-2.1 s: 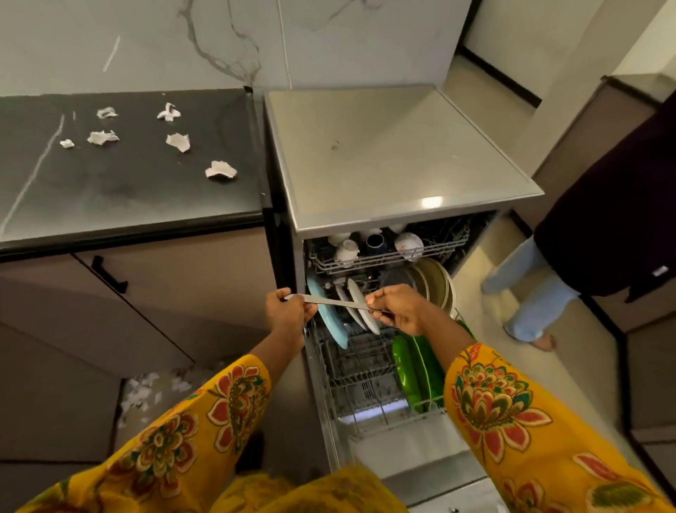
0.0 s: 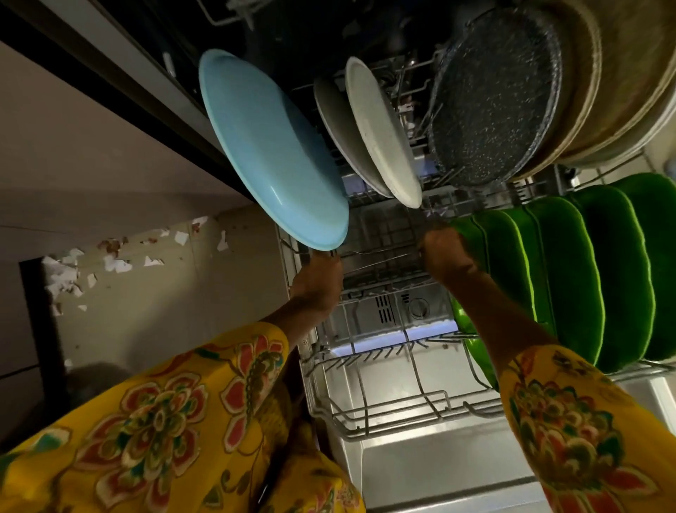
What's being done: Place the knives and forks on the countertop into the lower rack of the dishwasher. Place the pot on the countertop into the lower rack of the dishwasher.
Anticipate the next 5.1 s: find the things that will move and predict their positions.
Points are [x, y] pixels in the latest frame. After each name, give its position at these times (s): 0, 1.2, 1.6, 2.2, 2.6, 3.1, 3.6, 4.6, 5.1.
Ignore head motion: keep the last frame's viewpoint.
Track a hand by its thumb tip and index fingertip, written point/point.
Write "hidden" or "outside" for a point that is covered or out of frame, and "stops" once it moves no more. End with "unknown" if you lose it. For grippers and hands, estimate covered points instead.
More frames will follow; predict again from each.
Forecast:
left hand: [334, 268]/[330, 269] [327, 267]/[332, 270] [327, 267]/[331, 274] [327, 273]/[334, 269] [337, 285]/[339, 293] [276, 271]/[291, 281] unknown
right hand: [426, 249]/[435, 246] [424, 244]/[428, 242] [430, 241]/[431, 237] [437, 250]/[432, 246] [431, 249]/[422, 248] [412, 288]/[394, 281] unknown

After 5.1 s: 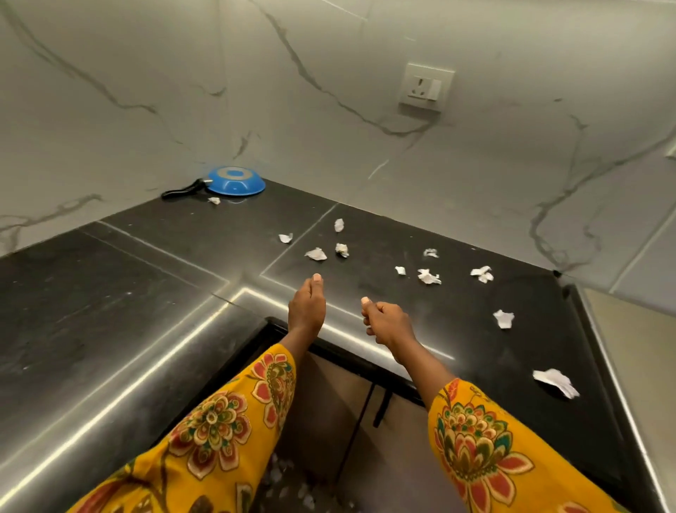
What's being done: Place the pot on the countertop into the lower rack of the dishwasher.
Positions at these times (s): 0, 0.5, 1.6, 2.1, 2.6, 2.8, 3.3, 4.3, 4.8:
blue frying pan with black handle: [233, 181] [233, 181] [233, 181] [233, 181] [237, 183] [240, 186] [240, 188] [270, 204] [329, 216]
left hand: [315, 275]/[329, 289] [263, 250]/[271, 259] [235, 211]/[236, 208] [221, 191]/[208, 189] [215, 194]/[197, 186] [216, 199]/[202, 201] [219, 213]/[202, 217] [249, 230]/[234, 234] [300, 248]/[284, 245]
right hand: [362, 297]/[366, 326] [294, 264]/[295, 275] [248, 212]/[254, 209] [243, 211]/[252, 201] [244, 212]/[253, 201] [245, 211]/[254, 199] [249, 200]/[271, 194] [299, 215]/[296, 205] [364, 237]/[358, 222]

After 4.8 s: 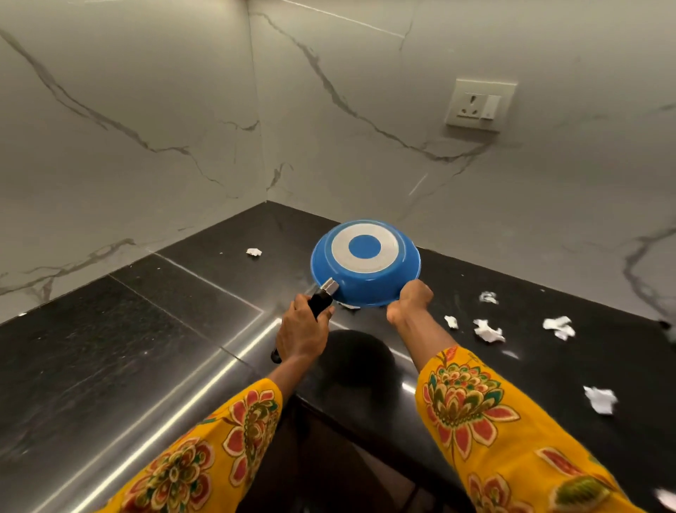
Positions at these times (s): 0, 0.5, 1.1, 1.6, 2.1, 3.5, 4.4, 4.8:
blue frying pan with black handle: [364, 261] [492, 367] outside outside outside outside outside outside
left hand: [330, 305]/[311, 301] [445, 373]/[430, 391] outside outside outside outside outside outside
right hand: [407, 289]/[399, 271] [563, 403]/[557, 382] outside outside outside outside outside outside

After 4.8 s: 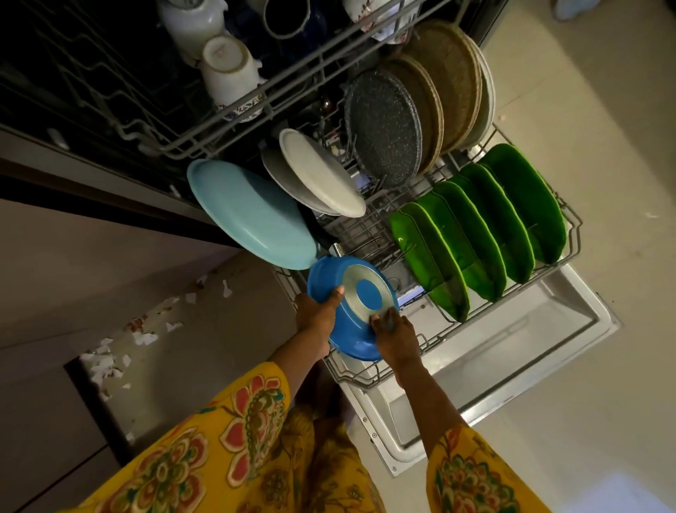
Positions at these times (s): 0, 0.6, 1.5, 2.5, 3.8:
blue frying pan with black handle: [353, 306] [279, 162] stops
lower wire dishwasher rack: [382, 220] [382, 220] [382, 220] [382, 220] [360, 169]
left hand: [340, 287]/[319, 295] [299, 312]/[317, 326] [368, 356]/[374, 362] [451, 312]/[449, 322] [412, 254]/[406, 251]
right hand: [372, 318]/[384, 312] [397, 344]/[406, 337] [459, 341]/[456, 351] [482, 295]/[484, 303] [435, 235]/[438, 232]

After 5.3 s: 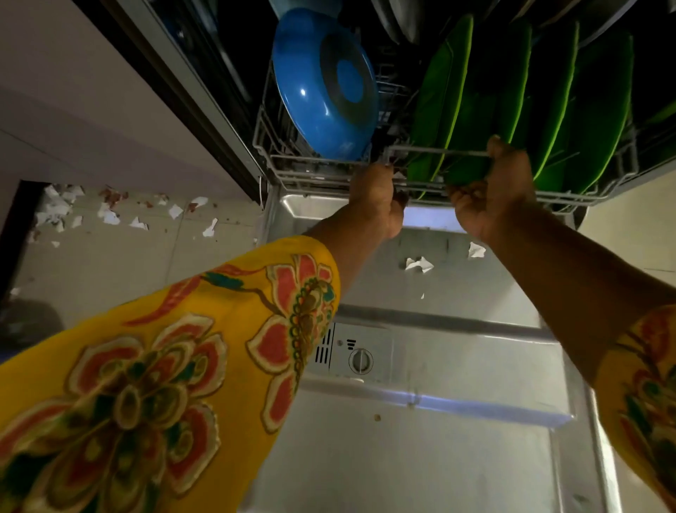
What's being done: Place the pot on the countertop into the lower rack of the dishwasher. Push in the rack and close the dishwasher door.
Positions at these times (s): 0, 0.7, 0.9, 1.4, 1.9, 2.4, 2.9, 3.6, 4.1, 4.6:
lower wire dishwasher rack: [438, 122] [429, 132] [429, 132] [429, 132] [429, 132] [429, 132] [429, 132] [429, 132] [429, 132] hidden
stainless steel dishwasher door: [423, 376] [423, 376] [423, 376] [423, 376] [423, 376] [408, 399] [408, 428] outside outside hidden
left hand: [394, 174]/[399, 160] [364, 205]/[372, 204] [345, 268]/[355, 270] outside outside outside outside unknown
right hand: [476, 142]/[468, 147] [479, 169]/[451, 191] [461, 266]/[419, 272] outside outside outside outside unknown

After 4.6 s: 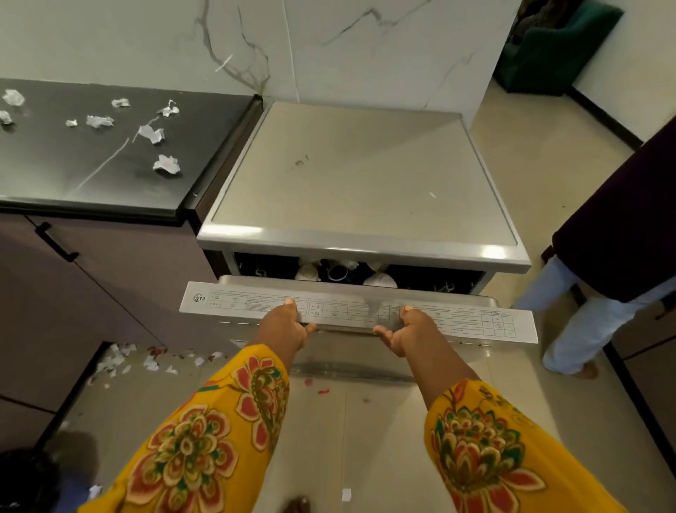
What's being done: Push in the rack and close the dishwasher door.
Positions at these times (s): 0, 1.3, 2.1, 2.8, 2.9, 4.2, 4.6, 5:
stainless steel dishwasher door: [357, 333] [365, 323] [360, 325] [343, 323] [343, 323] [343, 323] hidden hidden
left hand: [295, 299]/[292, 309] [304, 249]/[303, 260] [302, 234]/[300, 257] [291, 216]/[288, 223] [288, 209]/[282, 205] [132, 26]/outside outside outside
right hand: [393, 305]/[397, 316] [416, 263]/[409, 279] [408, 247]/[404, 271] [363, 217]/[363, 233] [343, 212]/[349, 215] [161, 33]/outside outside outside

